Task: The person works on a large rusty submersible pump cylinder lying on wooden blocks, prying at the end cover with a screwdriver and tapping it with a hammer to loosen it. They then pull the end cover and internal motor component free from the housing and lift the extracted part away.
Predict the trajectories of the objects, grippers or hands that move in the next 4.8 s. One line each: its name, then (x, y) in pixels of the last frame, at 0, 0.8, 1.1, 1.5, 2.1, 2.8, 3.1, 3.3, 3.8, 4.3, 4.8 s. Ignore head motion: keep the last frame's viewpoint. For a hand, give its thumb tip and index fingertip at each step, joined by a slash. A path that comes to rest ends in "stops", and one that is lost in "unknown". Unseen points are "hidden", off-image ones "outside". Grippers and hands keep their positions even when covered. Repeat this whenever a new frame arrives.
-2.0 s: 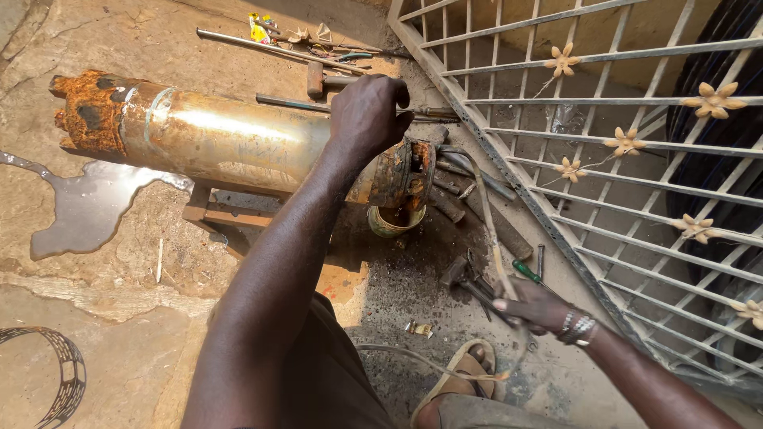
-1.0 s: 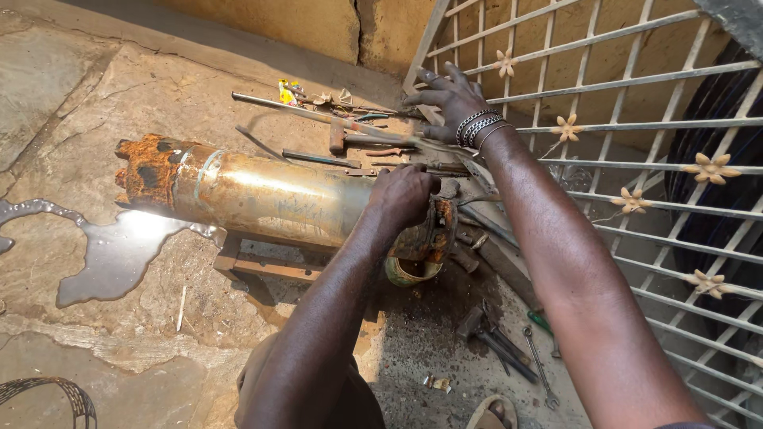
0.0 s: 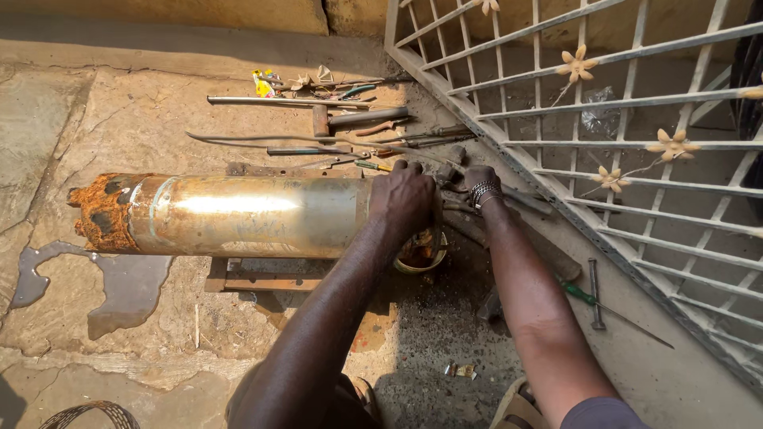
rusty submersible pump cylinder: (253, 216) (247, 211) (248, 209) (247, 210) (271, 210) (275, 207) (272, 208) (256, 211) stops
left hand: (432, 213)/(415, 201) (428, 202)/(418, 179) (426, 196)/(415, 174) (426, 188)/(420, 167) (438, 203)/(429, 175) (441, 197)/(430, 170) (438, 204)/(428, 172) (432, 200)/(423, 175) (422, 195)/(413, 173) (421, 188)/(415, 173) (425, 192)/(414, 175)
right hand: (461, 153)/(461, 162) (466, 296)/(467, 290) (495, 318)/(496, 309) (476, 321)/(475, 311) (463, 321)/(462, 316) (459, 312)/(457, 306) (458, 320)/(456, 314) (457, 323)/(456, 315) stops

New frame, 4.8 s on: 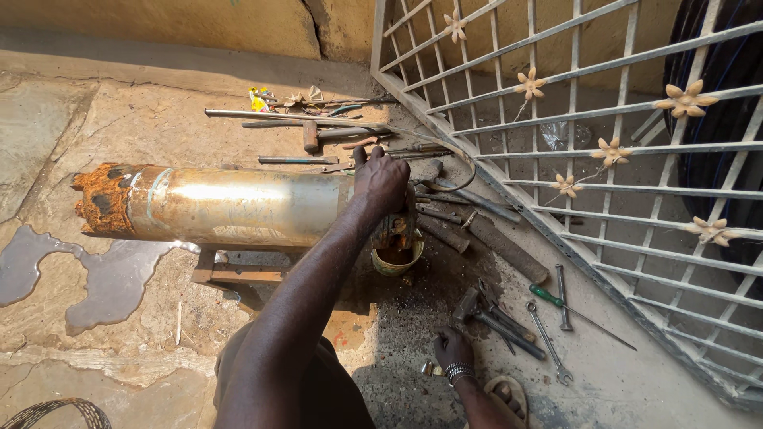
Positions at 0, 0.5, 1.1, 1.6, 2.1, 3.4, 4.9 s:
rusty submersible pump cylinder: (244, 206) (251, 208) (245, 207) (246, 205) (241, 209) (246, 207) (266, 207)
short steel chisel: (514, 325) (514, 325) (514, 325) (514, 325) (514, 325) (514, 325) (537, 244)
left hand: (403, 195)/(394, 180) (411, 184)/(405, 176) (390, 214)/(392, 170) (409, 238)/(415, 183) (418, 232)/(411, 191) (352, 172)/(340, 172) (367, 169)/(353, 175)
right hand: (432, 328)/(429, 320) (429, 318)/(427, 315) (441, 248)/(442, 243) (405, 227)/(406, 219) (391, 235)/(398, 241) (461, 277)/(466, 281) (531, 233)/(528, 230)

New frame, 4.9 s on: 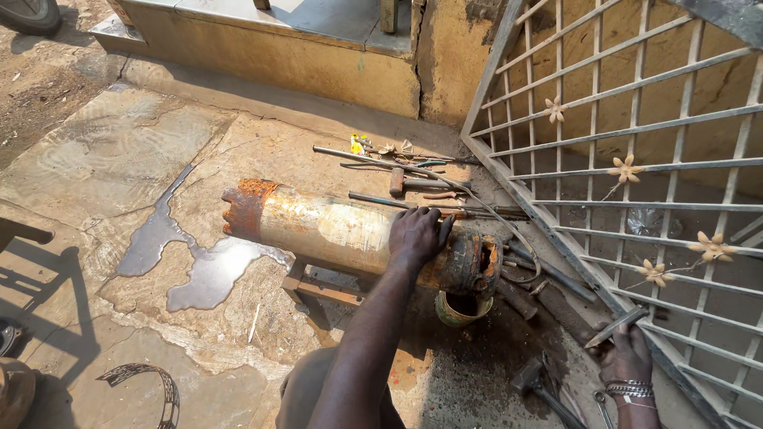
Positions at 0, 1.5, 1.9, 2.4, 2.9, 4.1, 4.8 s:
rusty submersible pump cylinder: (355, 236) (337, 234) stops
short steel chisel: (615, 328) (525, 239) (573, 241) (553, 225) (512, 255) (576, 270) (565, 269)
left hand: (452, 219)/(435, 222) (436, 222)/(422, 230) (437, 221)/(424, 229) stops
right hand: (608, 314)/(604, 311) (514, 240)/(546, 233) (521, 234)/(552, 232) (515, 231)/(537, 226) (496, 261)/(513, 252) (541, 274)/(585, 277) (516, 262)/(531, 261)

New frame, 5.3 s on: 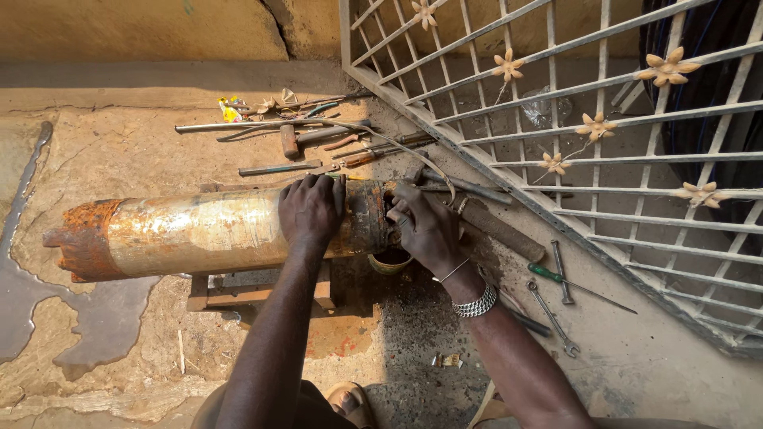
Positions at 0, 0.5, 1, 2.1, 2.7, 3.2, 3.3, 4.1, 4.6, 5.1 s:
short steel chisel: (399, 207) (459, 180) (415, 197) (409, 197) (403, 189) (462, 173) (440, 180) (426, 176) (414, 181) (395, 186)
left hand: (341, 178)/(328, 193) (339, 178)/(329, 191) (338, 178)/(328, 192) (334, 179)/(324, 192) (334, 180)/(324, 192) (334, 182)/(325, 197) (335, 182)/(326, 197) (330, 181)/(321, 194) (328, 182)/(320, 196) (326, 184)/(315, 201)
right hand: (404, 204)/(416, 193) (430, 179)/(451, 167) (412, 196)/(430, 179) (425, 182)/(449, 167) (400, 183)/(430, 164) (435, 178)/(463, 163) (412, 181)/(429, 164) (401, 187)/(416, 171) (400, 184)/(415, 162) (392, 188)/(413, 168)

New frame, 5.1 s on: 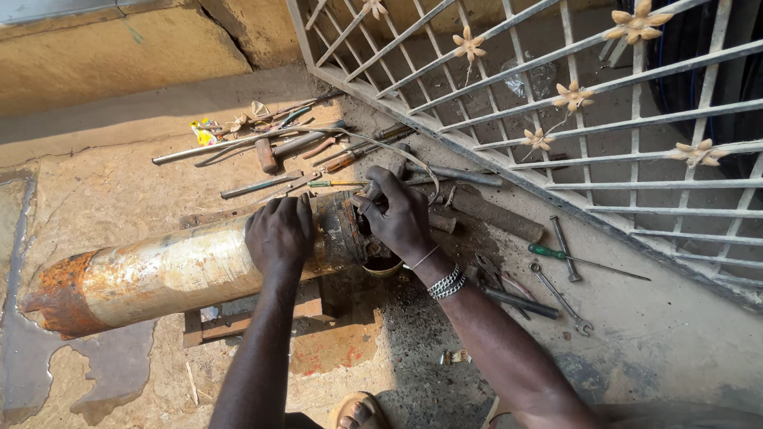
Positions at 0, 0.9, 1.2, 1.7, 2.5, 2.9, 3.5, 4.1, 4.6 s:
short steel chisel: (367, 194) (397, 186) (425, 184) (382, 204) (378, 180) (393, 186) (421, 199) (404, 194) (399, 190)
metal-handled club hammer: (505, 298) (505, 298) (505, 298) (505, 298) (492, 295) (494, 234) (524, 244) (484, 254) (477, 257)
left hand: (302, 199)/(297, 217) (307, 197)/(301, 211) (307, 194)/(302, 211) (326, 196)/(318, 180) (393, 189)/(382, 168) (409, 199)/(395, 184) (425, 211)/(427, 196) (415, 207)/(409, 182) (412, 205)/(406, 173)
right hand: (365, 196)/(382, 172) (371, 189)/(390, 168) (399, 180)/(414, 165) (368, 210)/(382, 173) (481, 298)/(493, 283) (489, 240)/(485, 240) (525, 247)/(509, 240) (484, 260)/(472, 256) (476, 261)/(467, 259)

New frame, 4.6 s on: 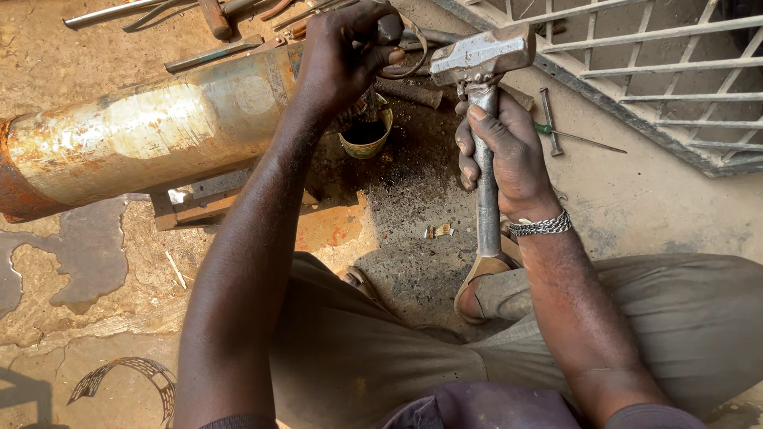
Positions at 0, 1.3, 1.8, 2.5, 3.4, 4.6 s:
short steel chisel: (386, 32) (403, 78) (397, 47) (413, 60) (407, 78) (398, 66)
metal-handled club hammer: (483, 93) (434, 104) (436, 92) (435, 99) (454, 115) (456, 92)
left hand: (401, 54)/(394, 8) (417, 78)/(424, 69) (389, 50)/(397, 42) (408, 62)/(417, 51) (406, 82)/(416, 66) (390, 85)/(401, 54)
right hand: (476, 108)/(463, 112) (448, 118)/(446, 114) (454, 101)/(450, 89) (453, 111)/(450, 99) (451, 119)/(450, 132) (457, 113)/(445, 109)

